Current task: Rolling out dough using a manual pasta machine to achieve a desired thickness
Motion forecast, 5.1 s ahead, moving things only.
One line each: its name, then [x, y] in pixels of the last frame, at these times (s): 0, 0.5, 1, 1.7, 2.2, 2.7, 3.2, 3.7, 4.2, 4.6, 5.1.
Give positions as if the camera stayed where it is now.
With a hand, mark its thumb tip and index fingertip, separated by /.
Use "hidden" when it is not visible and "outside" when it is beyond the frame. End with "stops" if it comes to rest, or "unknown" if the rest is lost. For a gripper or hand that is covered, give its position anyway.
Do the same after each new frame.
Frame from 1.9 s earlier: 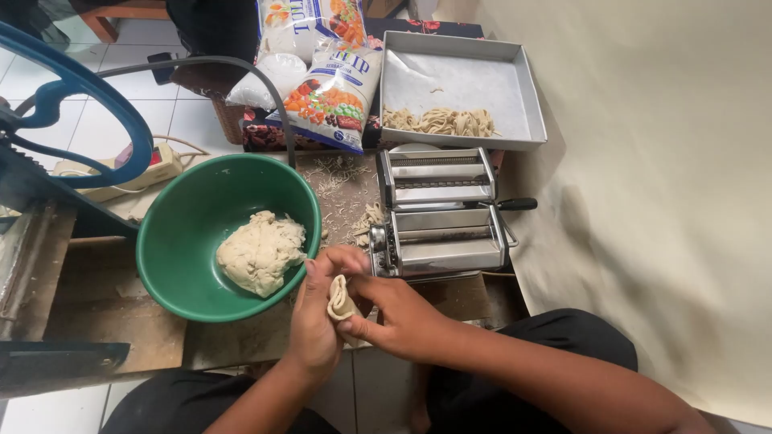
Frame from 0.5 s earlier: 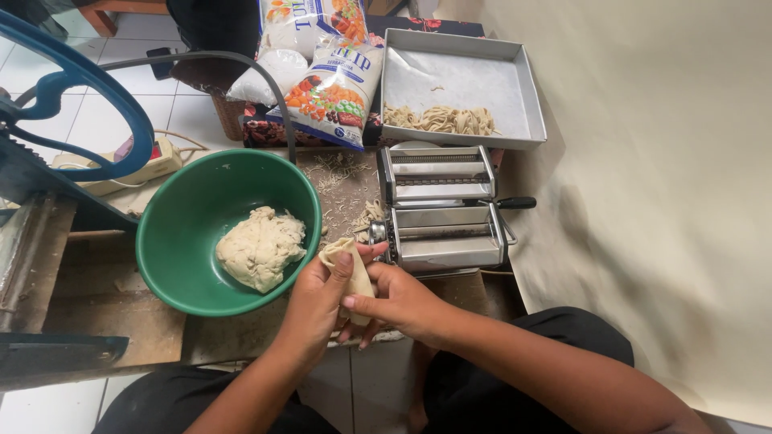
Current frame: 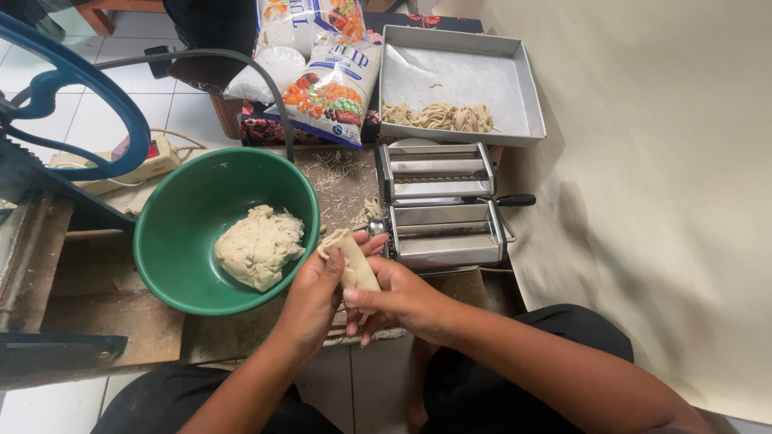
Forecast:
small folded piece of dough: [352, 266] [355, 268] [360, 266] [354, 266] [356, 275] [357, 268] [353, 277] [353, 275] [358, 273] [356, 276] [356, 287]
left hand: [337, 247]/[369, 238] [333, 243]/[371, 238] [361, 258]/[368, 231] [353, 254]/[369, 238] [352, 255]/[373, 241] [339, 283]/[373, 226] [360, 331]/[373, 229] [359, 319]/[375, 236] [355, 265]/[379, 242] [354, 256]/[380, 245] [359, 267]/[381, 255]
right hand: [344, 296]/[343, 285] [357, 274]/[340, 288] [346, 309]/[342, 290] [346, 303]/[333, 296] [348, 304]/[330, 298] [374, 275]/[335, 301] [370, 281]/[322, 301] [363, 291]/[333, 305] [348, 292]/[343, 309] [343, 296]/[338, 313] [339, 304]/[337, 323]

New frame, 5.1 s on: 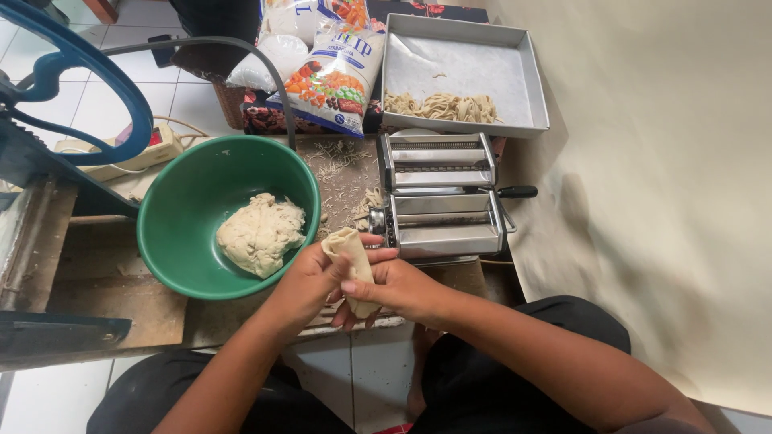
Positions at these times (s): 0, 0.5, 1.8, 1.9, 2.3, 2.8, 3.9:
small folded piece of dough: [355, 271] [358, 269] [351, 260] [349, 260] [348, 260] [342, 252] [340, 251]
left hand: [358, 250]/[381, 240] [335, 236]/[382, 234] [355, 240]/[370, 229] [351, 238]/[367, 228] [366, 253]/[369, 236] [357, 238]/[357, 223] [350, 237]/[351, 220]
right hand: [338, 287]/[335, 307] [349, 282]/[340, 300] [348, 282]/[331, 293] [349, 282]/[329, 292] [343, 286]/[332, 295] [340, 289]/[334, 298] [337, 302]/[338, 312]

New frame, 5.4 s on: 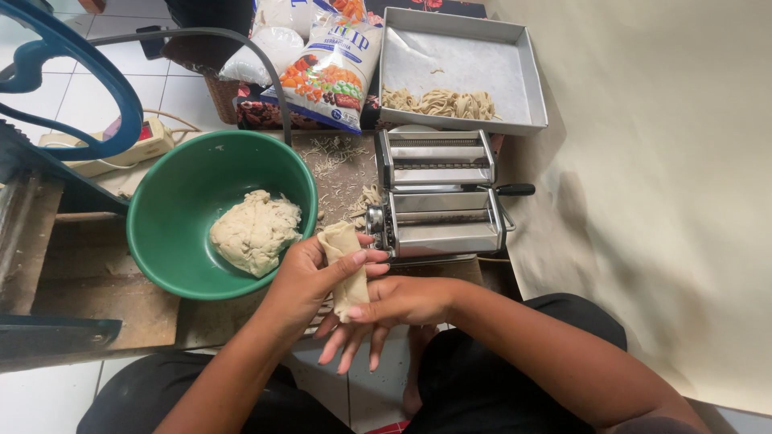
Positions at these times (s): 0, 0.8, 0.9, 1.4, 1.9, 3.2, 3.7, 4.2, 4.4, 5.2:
small folded piece of dough: [346, 270] [354, 270] [353, 269] [351, 269] [354, 281] [360, 288] [370, 281] [408, 271] [398, 272] [390, 278]
left hand: [364, 253]/[371, 240] [356, 242]/[382, 243] [359, 248]/[381, 240] [362, 253]/[377, 241] [369, 256]/[391, 257] [371, 262]/[399, 267] [335, 236]/[394, 242] [360, 308]/[383, 289] [378, 335]/[401, 284] [394, 303]/[406, 309]
right hand: [348, 313]/[320, 339] [343, 309]/[329, 332] [343, 305]/[329, 332] [342, 289]/[329, 317] [339, 304]/[326, 320] [341, 309]/[331, 326] [350, 291]/[326, 300] [391, 272]/[339, 271] [377, 278]/[333, 272] [367, 263]/[332, 273]

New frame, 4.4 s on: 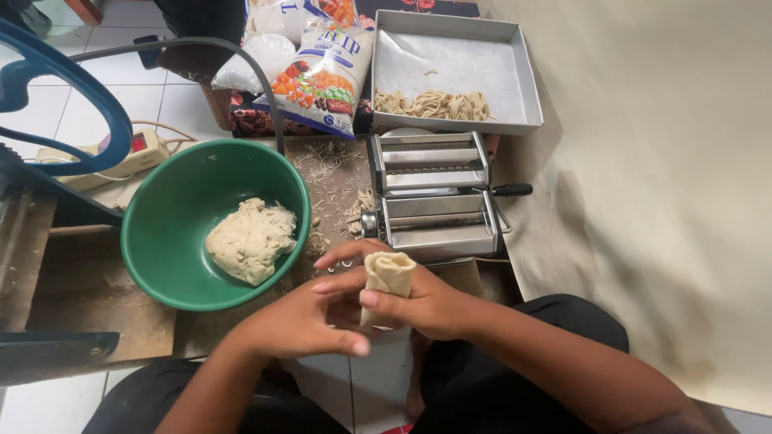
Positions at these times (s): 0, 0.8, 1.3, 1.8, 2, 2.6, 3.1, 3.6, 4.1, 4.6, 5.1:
small folded piece of dough: [386, 287] [381, 291] [382, 295] [374, 288] [379, 284] [378, 284] [372, 282] [386, 235] [443, 216] stops
left hand: [369, 350]/[394, 296] [387, 315]/[400, 321] [390, 318]/[406, 316] [382, 301]/[389, 301] [388, 312]/[393, 319] [384, 301]/[389, 311] [384, 293]/[388, 298] [365, 255]/[369, 232] [427, 224]/[430, 209] [415, 229]/[415, 214] [421, 227]/[426, 212]
right hand: [364, 295]/[320, 289] [355, 278]/[321, 288] [358, 270]/[324, 288] [348, 289]/[318, 273] [356, 278]/[328, 271] [357, 272]/[322, 272] [357, 260]/[330, 262] [407, 232]/[392, 220] [462, 226]/[462, 212] [462, 225]/[455, 214] [465, 226]/[457, 215]

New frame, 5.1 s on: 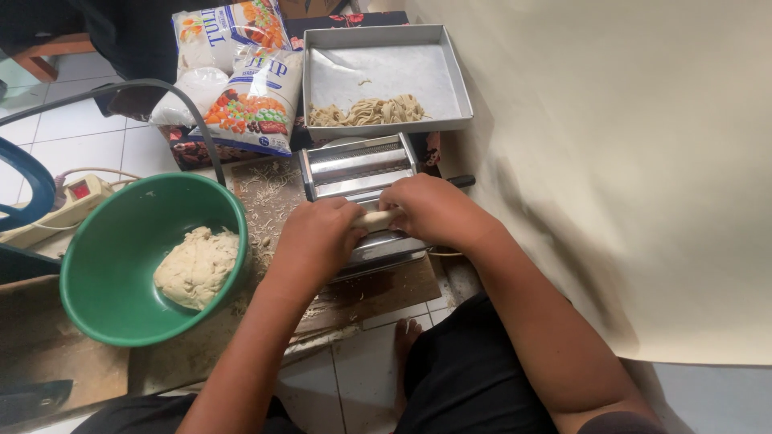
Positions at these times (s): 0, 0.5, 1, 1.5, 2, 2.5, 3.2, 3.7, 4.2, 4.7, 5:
small folded piece of dough: [375, 219] [345, 208] [306, 237] [301, 242] [305, 234] [309, 229] [323, 250] [313, 243] [310, 257] stops
left hand: [357, 233]/[360, 218] [331, 218]/[331, 199] [311, 257]/[296, 233] [303, 258]/[280, 214] [299, 252]/[294, 219] [291, 251]/[304, 227] [330, 264]/[331, 255] [319, 256]/[317, 250] [307, 250]/[304, 252] stops
right hand: [397, 226]/[387, 217] [363, 217]/[357, 207] [315, 247]/[315, 213] [307, 259]/[306, 203] [314, 243]/[313, 207] [319, 239]/[317, 212] [311, 229]/[308, 222] [315, 235]/[319, 234] [310, 240]/[313, 243] [306, 238]/[308, 239] [313, 233]/[314, 240]

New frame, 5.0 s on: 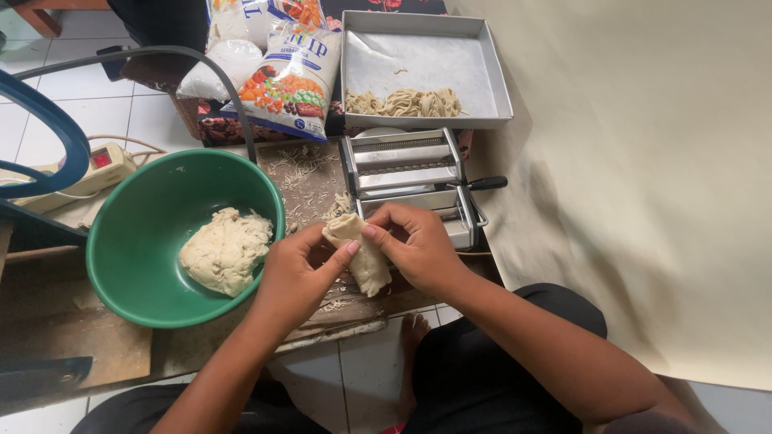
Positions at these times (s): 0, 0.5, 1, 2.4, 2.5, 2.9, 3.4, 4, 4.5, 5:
small folded piece of dough: [359, 254] [367, 264] [368, 267] [343, 236] [342, 236] [344, 240] [344, 242] [334, 230] [335, 231] [324, 222]
left hand: [353, 245]/[347, 245] [358, 251]/[357, 258] [351, 260]/[347, 264] [342, 237]/[340, 238] [341, 236]/[339, 238] [357, 259]/[342, 240] [358, 258]/[343, 242] [346, 247]/[329, 227] [353, 258]/[329, 220] [348, 249]/[320, 213]
right hand: [364, 224]/[362, 231] [355, 234]/[353, 234] [352, 238]/[350, 240] [359, 237]/[361, 242] [360, 235]/[362, 242] [357, 236]/[357, 244] [357, 234]/[355, 240] [352, 245]/[358, 261] [353, 239]/[365, 263] [349, 252]/[361, 274]

